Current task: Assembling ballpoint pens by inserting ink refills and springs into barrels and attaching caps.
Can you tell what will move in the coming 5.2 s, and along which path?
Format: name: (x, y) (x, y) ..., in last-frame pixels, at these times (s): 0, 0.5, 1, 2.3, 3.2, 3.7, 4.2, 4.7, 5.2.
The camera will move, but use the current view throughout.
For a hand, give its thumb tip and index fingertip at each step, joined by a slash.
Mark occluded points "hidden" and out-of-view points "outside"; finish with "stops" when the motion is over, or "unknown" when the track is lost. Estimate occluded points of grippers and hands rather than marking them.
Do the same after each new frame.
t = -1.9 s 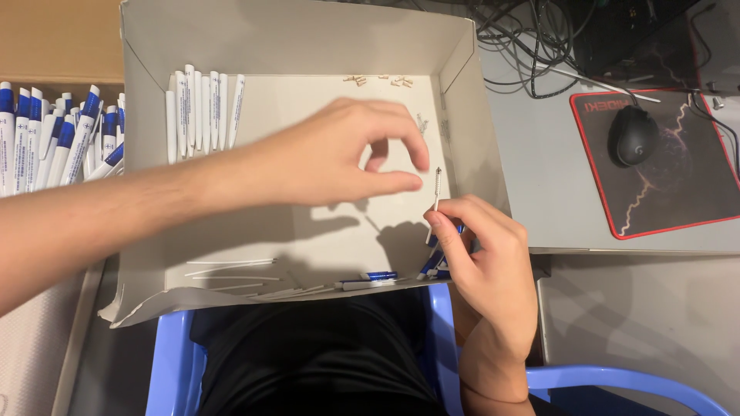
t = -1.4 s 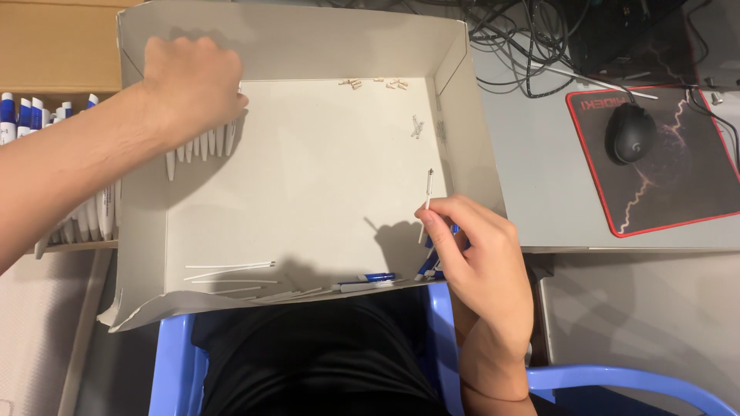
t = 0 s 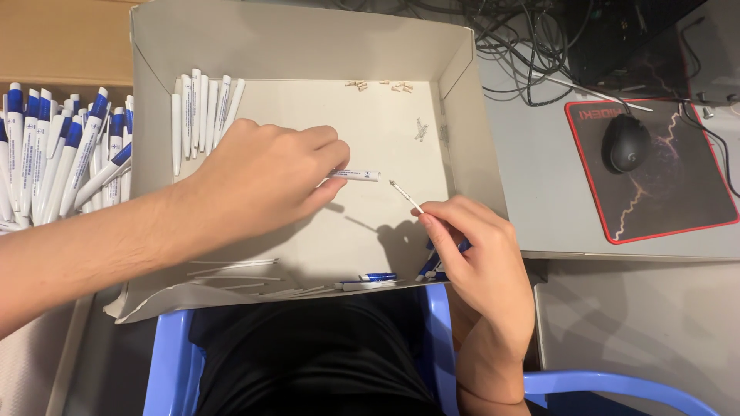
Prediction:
thin white ink refill: (416, 207) (416, 211) (429, 225) hidden hidden hidden hidden hidden hidden
white pen barrel: (335, 174) (349, 186) (370, 213) (433, 201) (429, 198) (429, 196) (416, 201) stops
left hand: (342, 180)/(317, 171) (340, 191)/(312, 182) (365, 220)/(348, 209) (330, 76)/(331, 78) (336, 79)/(329, 86) (345, 98)/(348, 94) (363, 151)/(360, 157) (380, 169)/(364, 169) (375, 165)/(361, 169)
right hand: (427, 217)/(418, 221) (426, 218)/(418, 218) (421, 222)/(419, 200) (417, 225)/(424, 223) (416, 224)/(423, 222) (417, 223)/(423, 223) (416, 224)/(417, 216) stops

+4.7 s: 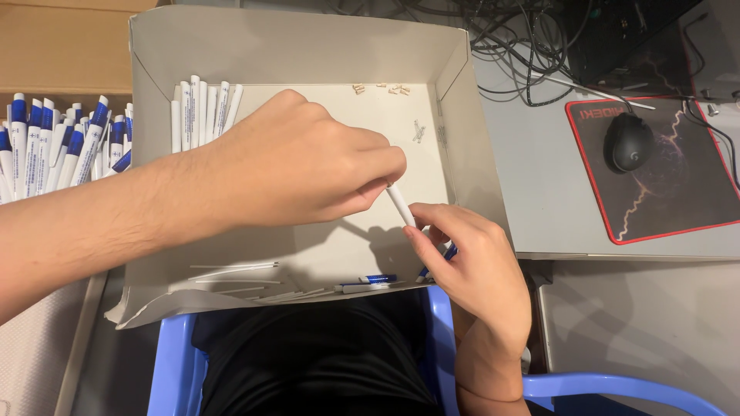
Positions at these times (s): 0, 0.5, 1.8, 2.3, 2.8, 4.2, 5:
white pen barrel: (406, 211) (405, 210) (481, 186) (470, 183) (463, 182) (385, 223) (378, 226)
small copper-colored pen part: (387, 185) (390, 182) (515, 150) (494, 146) (480, 147) (351, 217) hidden
blue pen cap with white clip: hidden hidden hidden hidden (409, 204) (314, 220) (319, 231)
left hand: (375, 174)/(359, 174) (370, 171)/(355, 174) (422, 230)/(422, 230) (415, 217)/(406, 228) (381, 202)/(399, 193) (297, 228)/(321, 202) (312, 238)/(324, 223)
right hand: (412, 228)/(411, 222) (413, 228)/(412, 220) (465, 203)/(459, 195) (455, 202)/(449, 192) (450, 203)/(444, 186) (404, 229)/(383, 216) (406, 228)/(382, 215)

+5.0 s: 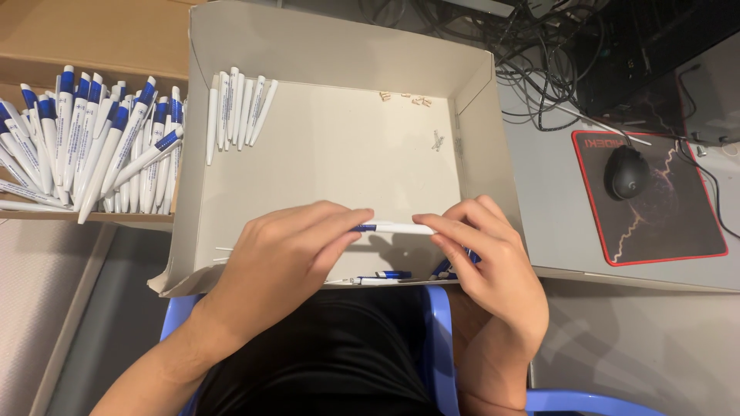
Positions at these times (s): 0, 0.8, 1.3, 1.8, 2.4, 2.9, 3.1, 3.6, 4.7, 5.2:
right hand: (438, 232)/(416, 219) (430, 227)/(409, 221) (428, 231)/(407, 211) (429, 236)/(424, 228) (430, 238)/(425, 227) (421, 241)/(417, 217) (425, 236)/(419, 229) stops

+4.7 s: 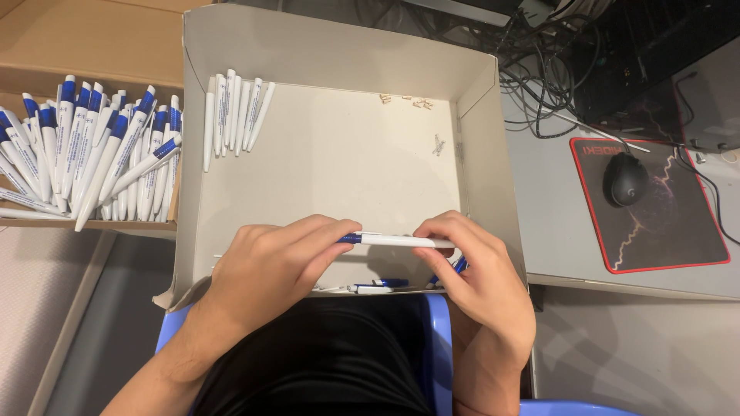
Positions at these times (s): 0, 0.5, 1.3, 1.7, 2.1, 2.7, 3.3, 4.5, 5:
white pen barrel: (406, 242) (405, 241) (405, 242) (405, 244) (404, 244) (403, 240) (402, 240) (183, 177) hidden
blue pen cap with white clip: (348, 238) (347, 239) (346, 239) (347, 242) (347, 242) (343, 237) (341, 238) (45, 126) hidden
left hand: (343, 242)/(348, 232) (343, 242)/(348, 232) (342, 244)/(347, 233) (343, 248)/(348, 235) (345, 246)/(350, 235) (341, 239)/(348, 230) (339, 239)/(346, 232) (106, 142)/(105, 128) unknown
right hand: (421, 246)/(418, 243) (418, 248)/(417, 242) (415, 254)/(417, 236) (425, 243)/(424, 253) (425, 245)/(426, 253) (414, 256)/(418, 238) (422, 246)/(422, 243) (416, 244)/(412, 225) (415, 250)/(411, 230)

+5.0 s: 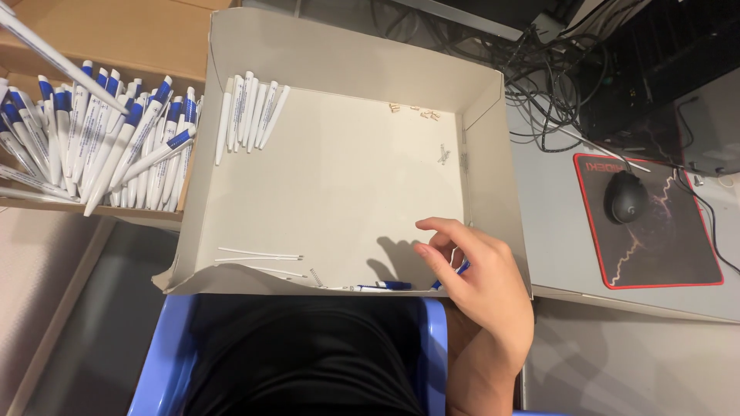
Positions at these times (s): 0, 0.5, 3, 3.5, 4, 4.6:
thin white ink refill: (261, 254) (261, 254) hidden hidden (281, 238) (420, 228)
right hand: (423, 249)/(419, 230) (422, 248)/(418, 231) (410, 95)/(404, 107) (358, 393)/(366, 414) (450, 247)/(435, 234) (430, 238)/(419, 213)

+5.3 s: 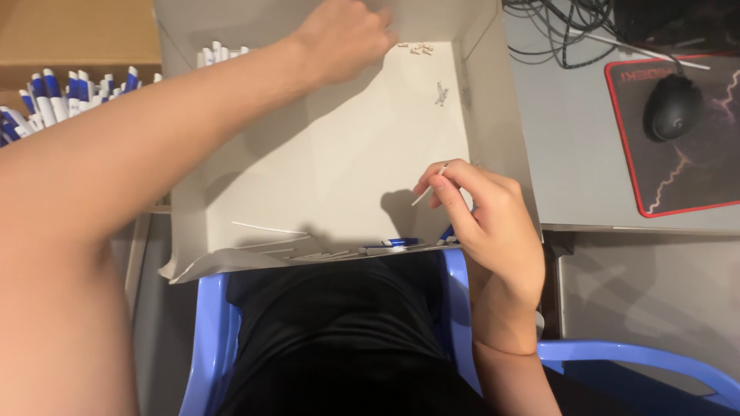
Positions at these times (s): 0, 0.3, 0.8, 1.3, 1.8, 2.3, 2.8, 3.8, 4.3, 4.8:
thin white ink refill: (430, 187) (434, 187) (435, 184) (431, 190) (432, 190) (438, 180) (441, 173) (435, 179) (455, 185) (447, 192)
small silver spring: hidden hidden hidden hidden hidden (433, 64) (424, 104) (424, 165) (430, 170) (420, 177)
left hand: (351, 43)/(366, 51) (360, 48)/(370, 62) (368, 52)/(356, 45) (408, 73)/(407, 67) (422, 67)/(421, 84) (406, 44)/(415, 58) (414, 96)/(411, 103) (418, 161)/(416, 164) (266, 48)/(244, 49) (257, 72)/(243, 73)
right hand: (438, 178)/(427, 198) (440, 177)/(429, 198) (441, 176)/(430, 194) (435, 182)/(431, 200) (439, 183)/(431, 199) (442, 179)/(431, 194) (442, 174)/(432, 176) (436, 181)/(424, 177) (441, 178)/(431, 176) (434, 183)/(416, 174)

